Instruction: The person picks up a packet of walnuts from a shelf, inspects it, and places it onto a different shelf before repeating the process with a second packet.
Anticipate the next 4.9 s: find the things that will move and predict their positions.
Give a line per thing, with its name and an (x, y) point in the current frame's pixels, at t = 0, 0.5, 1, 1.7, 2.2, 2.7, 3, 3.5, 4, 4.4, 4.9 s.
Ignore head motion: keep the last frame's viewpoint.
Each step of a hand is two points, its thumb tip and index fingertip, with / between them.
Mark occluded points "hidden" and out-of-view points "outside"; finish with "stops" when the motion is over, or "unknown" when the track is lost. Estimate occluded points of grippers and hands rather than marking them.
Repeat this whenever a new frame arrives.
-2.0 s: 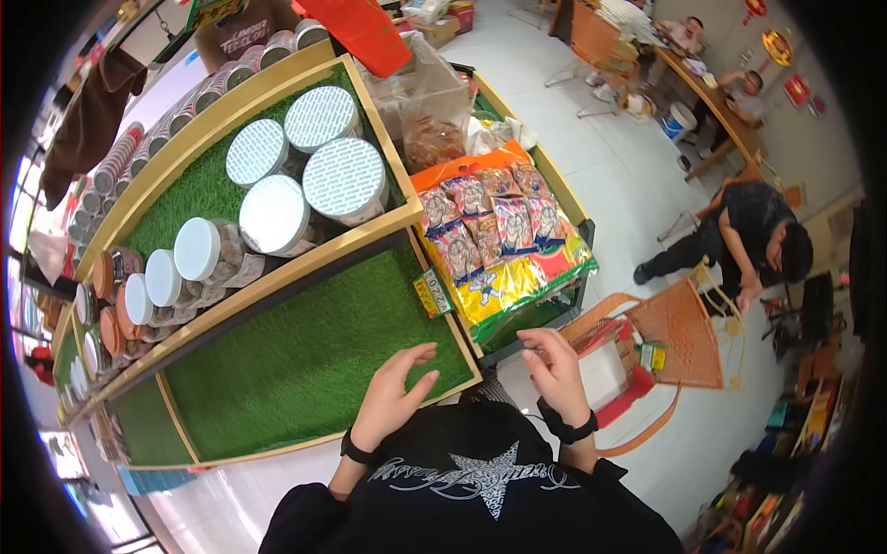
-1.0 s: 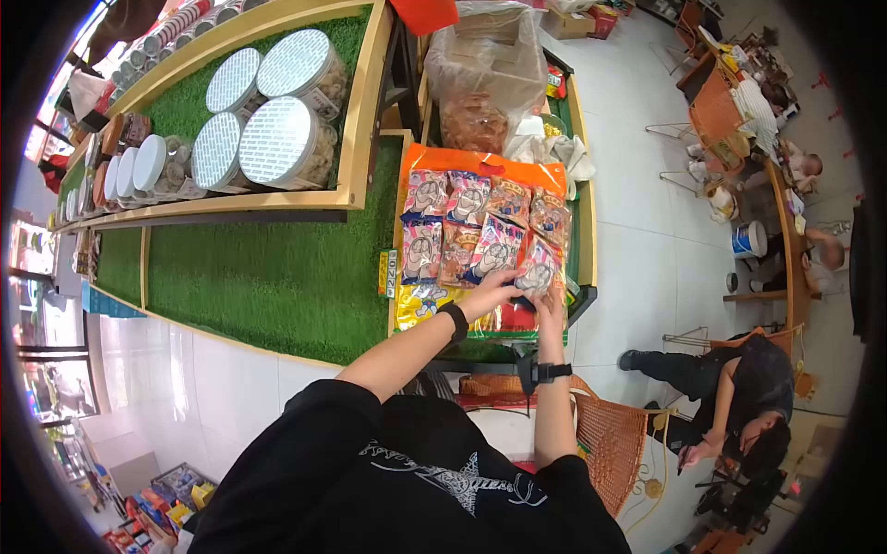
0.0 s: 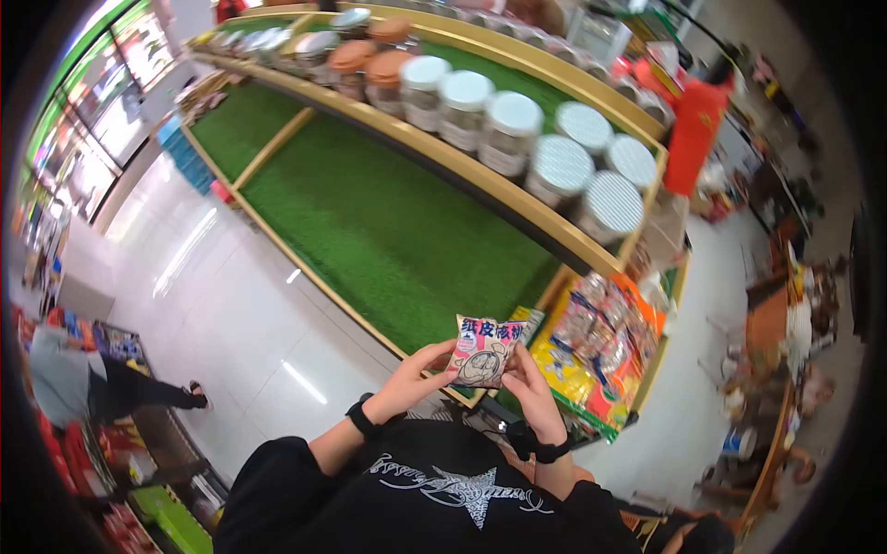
pink and blue walnut packet: (484, 352) (256, 372) (198, 357) (164, 245) (153, 224) (116, 232) (111, 236) (110, 194) (123, 165) (117, 162) (103, 170)
left hand: (456, 375)/(459, 342) (255, 397)/(251, 369) (207, 390)/(199, 371) (174, 274)/(172, 269) (156, 245)/(155, 241) (121, 249)/(120, 246) (115, 252)/(115, 251) (113, 211)/(112, 211) (123, 178)/(125, 179) (118, 171)/(119, 172) (105, 180)/(106, 181)
right hand: (503, 379)/(511, 342) (301, 400)/(301, 354) (234, 382)/(233, 338) (192, 249)/(190, 227) (177, 228)/(178, 213) (135, 231)/(136, 222) (129, 233)/(130, 227) (126, 191)/(129, 193) (136, 165)/(139, 166) (129, 161)/(131, 163) (113, 169)/(115, 170)

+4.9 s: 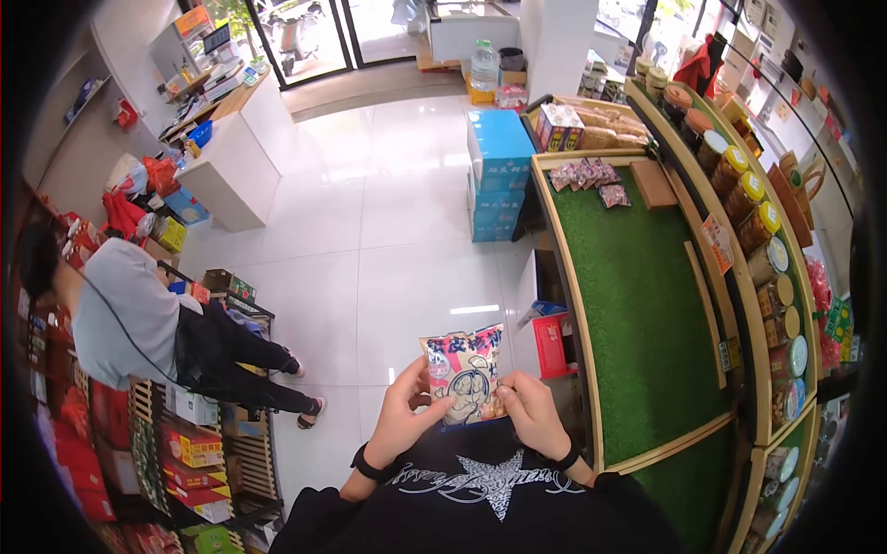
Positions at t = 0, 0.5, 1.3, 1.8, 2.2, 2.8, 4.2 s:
pink and blue walnut packet: (464, 377) (467, 268) (515, 146) (495, 107) (537, 108) (596, 145) (604, 196)
left hand: (453, 400)/(437, 357) (458, 285)/(439, 255) (506, 151)/(492, 139) (479, 104)/(479, 95) (519, 102)/(524, 96) (580, 134)/(588, 131) (602, 192)/(601, 198)
right hand: (502, 390)/(503, 394) (501, 280)/(505, 284) (535, 150)/(534, 142) (508, 116)/(513, 112) (545, 119)/(553, 118) (591, 155)/(607, 158) (604, 192)/(606, 201)

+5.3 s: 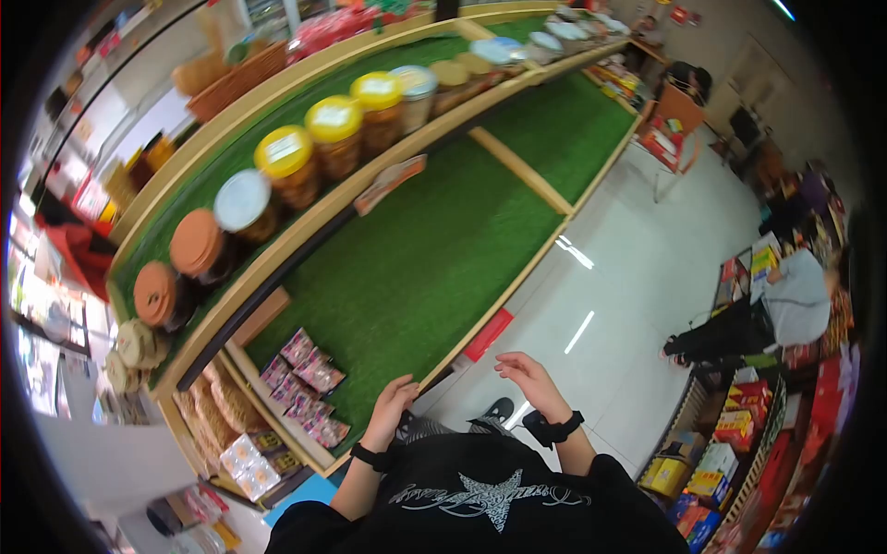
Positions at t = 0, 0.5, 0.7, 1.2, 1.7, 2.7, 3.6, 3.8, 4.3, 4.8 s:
left hand: (409, 388)/(410, 377) (598, 361)/(599, 347) (621, 361)/(621, 347) (648, 306)/(649, 297) (646, 237)/(647, 231) (688, 193)/(686, 188) (683, 143)/(681, 139) (677, 133)/(675, 130) (675, 126)/(673, 124) (691, 122)/(688, 120)
right hand: (504, 369)/(498, 359) (648, 384)/(644, 376) (664, 383)/(661, 375) (686, 340)/(682, 334) (692, 268)/(688, 265) (717, 217)/(714, 216) (707, 169)/(705, 167) (700, 156)/(699, 155) (695, 141)/(693, 140) (709, 136)/(707, 134)

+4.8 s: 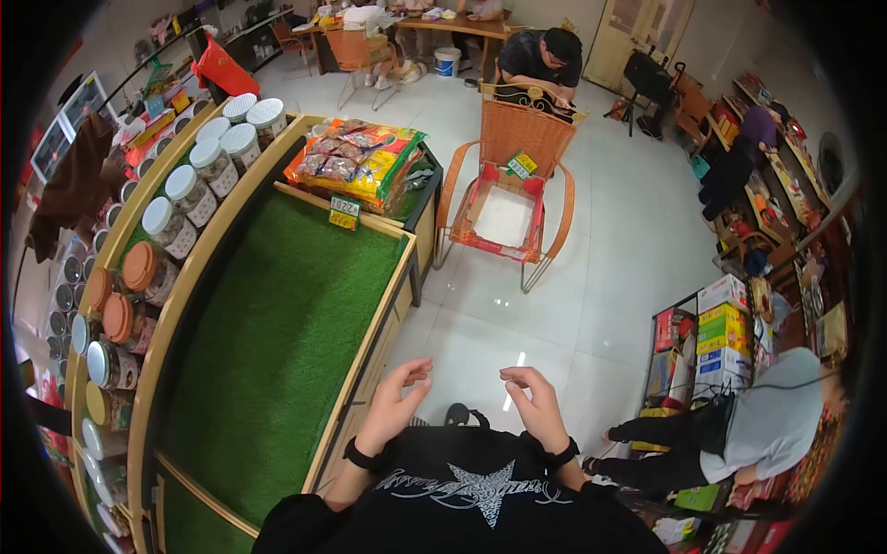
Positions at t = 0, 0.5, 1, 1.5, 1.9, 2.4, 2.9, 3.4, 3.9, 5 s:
pink and blue walnut packet: (341, 166) (341, 166) (341, 166) (341, 166) (341, 166) (369, 157) (373, 167) (380, 260) (447, 391) (350, 482)
left hand: (428, 384)/(428, 362) (412, 288)/(409, 270) (358, 215)/(355, 202) (357, 178)/(350, 176) (361, 139)/(360, 140) (363, 141)/(364, 149) (377, 155)/(364, 158) (389, 240)/(386, 243) (478, 387)/(467, 389) (350, 507)/(349, 504)
right hand: (509, 385)/(507, 373) (489, 291)/(484, 284) (430, 202)/(427, 196) (397, 147)/(392, 145) (389, 128)/(385, 130) (379, 138)/(376, 143) (384, 148)/(377, 150) (392, 215)/(372, 223) (472, 370)/(465, 380) (336, 493)/(342, 496)

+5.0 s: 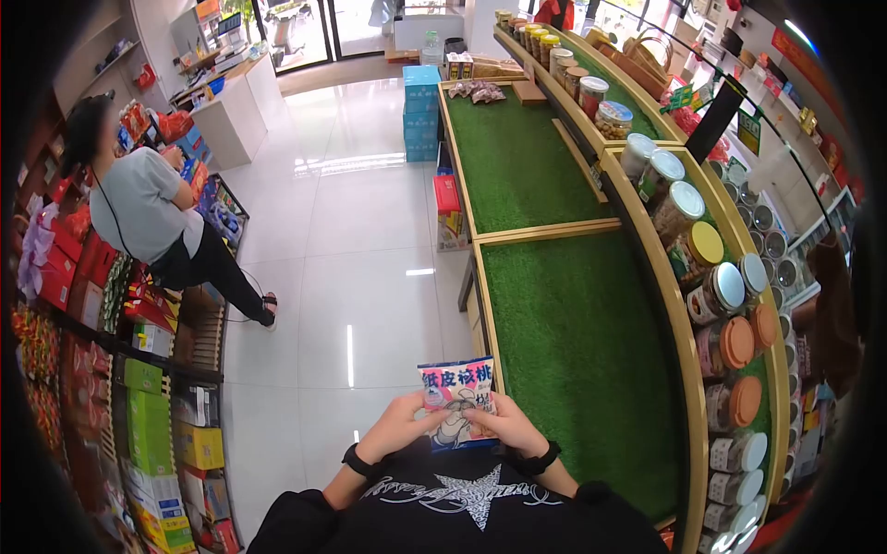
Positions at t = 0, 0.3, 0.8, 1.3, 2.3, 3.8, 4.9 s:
pink and blue walnut packet: (459, 403) (451, 377) (387, 279) (362, 230) (398, 147) (372, 75) (446, 62)
left hand: (447, 414)/(449, 407) (444, 375)/(445, 372) (370, 269)/(377, 268) (338, 226)/(345, 227) (391, 133)/(391, 140) (365, 68)/(368, 71) (444, 51)/(441, 55)
right hand: (467, 415)/(459, 409) (458, 376)/(449, 371) (384, 271)/(386, 267) (361, 209)/(358, 212) (402, 125)/(399, 131) (378, 64)/(376, 70) (445, 64)/(445, 69)

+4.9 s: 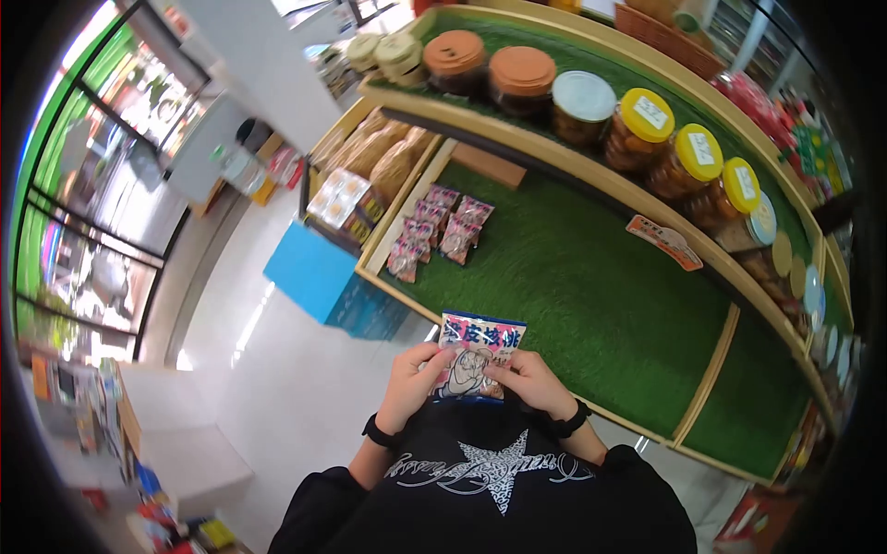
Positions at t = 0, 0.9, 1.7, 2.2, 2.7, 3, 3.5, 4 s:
pink and blue walnut packet: (475, 357) (441, 275) (451, 260) (449, 252) (454, 264) (454, 264) (454, 264) hidden
left hand: (451, 353)/(453, 363) (426, 268)/(427, 273) (431, 269)/(427, 256) (457, 262)/(452, 235) (475, 344)/(469, 308) (563, 444)/(576, 433) (614, 519)/(622, 517) (693, 520)/(699, 520)
right hand: (488, 371)/(490, 371) (453, 284)/(457, 284) (463, 280)/(475, 276) (489, 348)/(490, 343) (553, 471)/(556, 462) (572, 549)/(576, 542) outside outside

